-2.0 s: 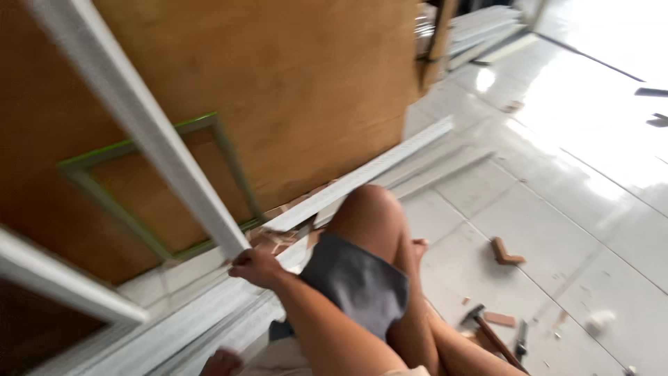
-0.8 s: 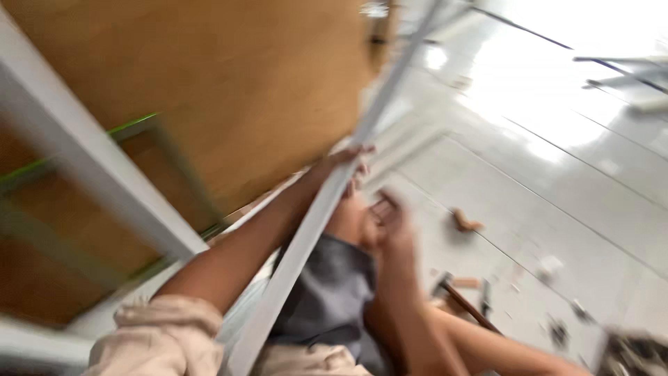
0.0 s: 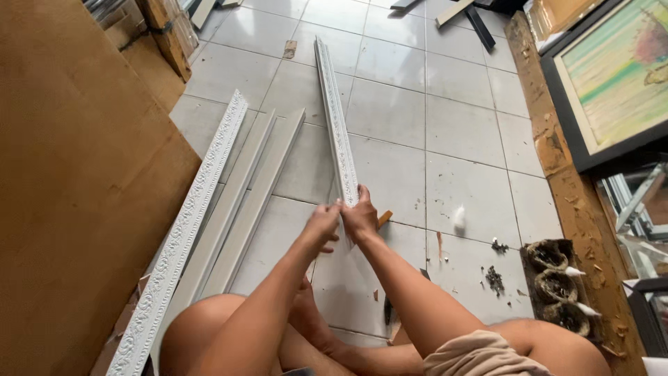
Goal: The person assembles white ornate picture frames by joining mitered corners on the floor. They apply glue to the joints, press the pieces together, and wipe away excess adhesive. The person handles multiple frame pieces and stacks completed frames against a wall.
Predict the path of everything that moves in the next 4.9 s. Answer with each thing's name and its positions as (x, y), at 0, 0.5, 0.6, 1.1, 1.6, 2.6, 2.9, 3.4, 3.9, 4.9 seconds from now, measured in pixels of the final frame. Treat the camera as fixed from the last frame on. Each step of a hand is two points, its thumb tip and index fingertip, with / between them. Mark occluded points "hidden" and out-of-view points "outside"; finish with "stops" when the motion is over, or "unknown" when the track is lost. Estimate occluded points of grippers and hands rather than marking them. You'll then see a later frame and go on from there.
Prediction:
long white ornate frame moulding: (337, 131) (329, 146) (332, 149) (327, 150) (310, 138) stops
small white glue bottle: (459, 219) (459, 219) (459, 219) (459, 215) (511, 183) (420, 265) (391, 265) (393, 268) (391, 277) (426, 267)
brown L-shaped corner piece: (383, 219) (385, 230) (405, 257) (417, 256) stops
left hand: (344, 201)/(336, 208) (359, 237)/(340, 207) (351, 271)/(356, 231) (359, 258)/(362, 236) (370, 247)/(368, 224) (401, 292)/(406, 267) (379, 273)/(390, 259) (379, 276)/(391, 267) (383, 285)/(380, 280) (401, 296)/(396, 261)
right hand: (338, 204)/(359, 184) (390, 241)/(383, 225) (416, 266)/(411, 251) (458, 220)/(470, 214) (509, 183)/(512, 181) (420, 269)/(427, 267) (405, 269)/(401, 269) (395, 273)/(399, 276) (396, 268)/(400, 276) (421, 268)/(421, 261)

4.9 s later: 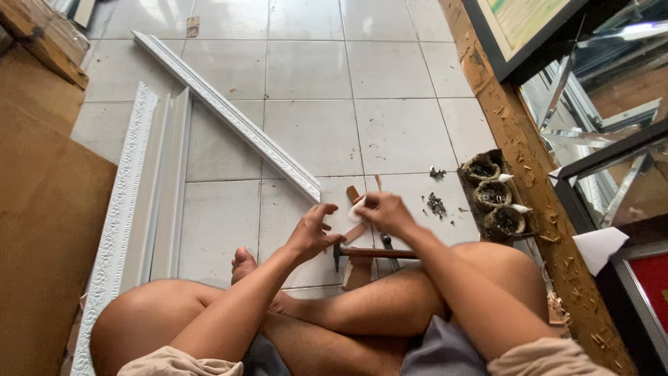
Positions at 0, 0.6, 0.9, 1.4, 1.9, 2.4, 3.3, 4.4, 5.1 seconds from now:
long white ornate frame moulding: (230, 113) (230, 113) (230, 113) (230, 113) (230, 113) (230, 113) (230, 113) (215, 123) (209, 131)
shorter white ornate frame moulding: (149, 203) (149, 203) (149, 203) (148, 212) (151, 218) (134, 194) (286, 94) (357, 112) (375, 117)
small white glue bottle: (358, 208) (415, 213) (409, 215) stops
left hand: (344, 241)/(335, 211) (319, 231)/(319, 212) (306, 236)/(302, 227) (158, 230)/(134, 225) (153, 233)/(140, 232) (135, 204)/(118, 209) (226, 154)/(216, 128) (305, 206)/(293, 183) (322, 208)/(305, 180)
right hand: (355, 210)/(356, 204) (420, 225)/(411, 197) (430, 214)/(427, 190) (291, 208)/(288, 210) (169, 255)/(174, 256) (221, 224)/(218, 228) (368, 176)/(378, 173) (334, 190)/(347, 176) (333, 172)/(333, 170)

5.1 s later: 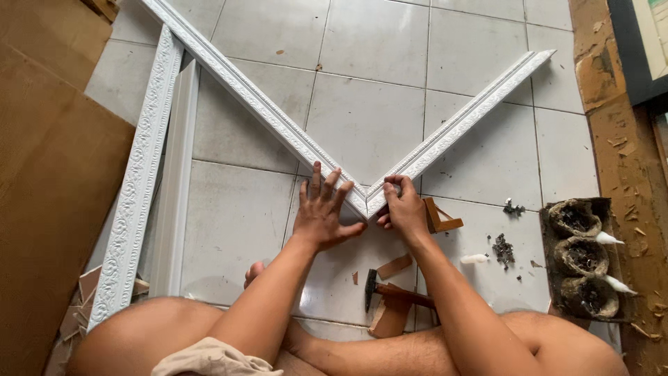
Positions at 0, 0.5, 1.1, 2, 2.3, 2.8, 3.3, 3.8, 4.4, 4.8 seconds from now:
long white ornate frame moulding: (248, 96) (251, 98) (254, 100) (259, 104) stops
right hand: (388, 184)/(388, 179) (378, 192)/(378, 189) (377, 190)/(379, 187) (376, 194)/(381, 192) (375, 192)/(379, 191) (375, 193)/(379, 190) (374, 193)/(374, 190) (377, 193)/(376, 190) (373, 192)/(373, 190) (370, 193)/(374, 190)

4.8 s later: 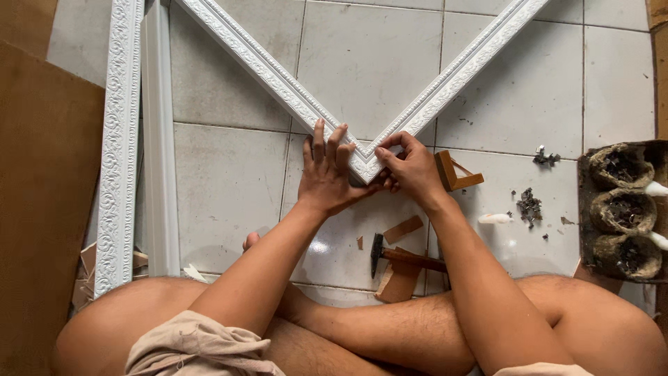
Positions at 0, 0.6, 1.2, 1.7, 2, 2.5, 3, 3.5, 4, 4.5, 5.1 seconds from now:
long white ornate frame moulding: (245, 50) (244, 49) (243, 56) (237, 51) (232, 44) (239, 48) (248, 53) (252, 61) stops
small white glue bottle: (494, 218) (494, 218) (494, 218) (494, 219) (457, 188) (407, 147) (412, 152) (408, 172) (405, 176) (399, 182) (396, 181)
right hand: (377, 150)/(381, 145) (377, 151)/(380, 145) (544, 226)/(527, 186) (480, 236)/(476, 218) (444, 208)/(443, 190) (387, 147)/(387, 148) (393, 158)/(393, 148) (404, 181)/(407, 166) (399, 183)/(398, 172) (396, 193)/(394, 181) (390, 192)/(388, 179)

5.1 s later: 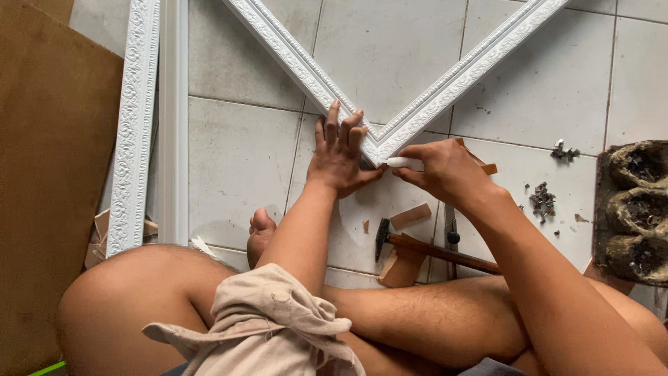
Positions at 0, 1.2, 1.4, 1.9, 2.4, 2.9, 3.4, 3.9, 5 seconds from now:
long white ornate frame moulding: (269, 34) (268, 34) (268, 33) (268, 34) (266, 31) (264, 28) (259, 27) (257, 24) (261, 21)
shorter white ornate frame moulding: (485, 54) (485, 54) (485, 54) (485, 54) (485, 54) (485, 54) (495, 47) (495, 42) (502, 41)
small white glue bottle: (404, 163) (401, 160) (401, 160) (401, 158) (403, 158) (402, 188) (393, 192) stops
left hand: (385, 170)/(363, 136) (386, 171)/(363, 135) (386, 171)/(364, 136) (387, 170)/(364, 136) (385, 171)/(363, 136) (387, 172)/(365, 136) (386, 171)/(364, 135) (382, 171)/(363, 137) (359, 193)/(361, 132)
right hand: (397, 173)/(396, 160) (394, 165)/(395, 160) (394, 166)/(395, 162) (392, 163)/(396, 156) (391, 161)/(398, 160) (401, 195)/(391, 184) (409, 132)/(409, 151) (395, 135)/(394, 154) (394, 133)/(396, 155)

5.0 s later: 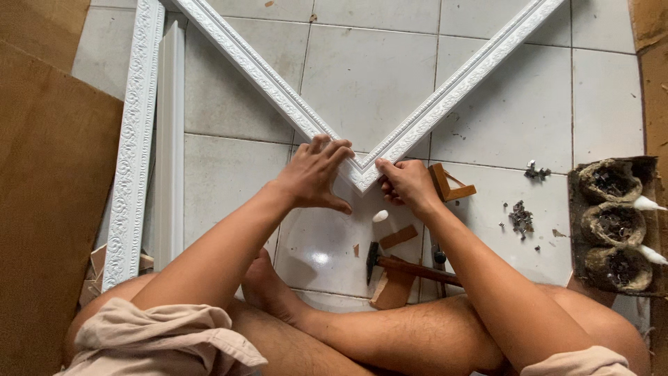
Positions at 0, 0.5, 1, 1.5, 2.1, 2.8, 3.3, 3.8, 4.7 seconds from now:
left hand: (348, 218)/(347, 160) (351, 185)/(355, 149) (356, 190)/(358, 152) (359, 187)/(359, 148) (359, 180)/(358, 143) (357, 178)/(358, 143) (362, 191)/(356, 145) (370, 197)/(356, 153) (372, 201)/(358, 153)
right hand: (377, 160)/(381, 180) (377, 159)/(380, 179) (380, 161)/(382, 181) (390, 149)/(389, 178) (387, 157)/(396, 160) (407, 195)/(412, 190) (390, 225)/(379, 215) (389, 178)/(396, 176) (413, 220)/(395, 196)

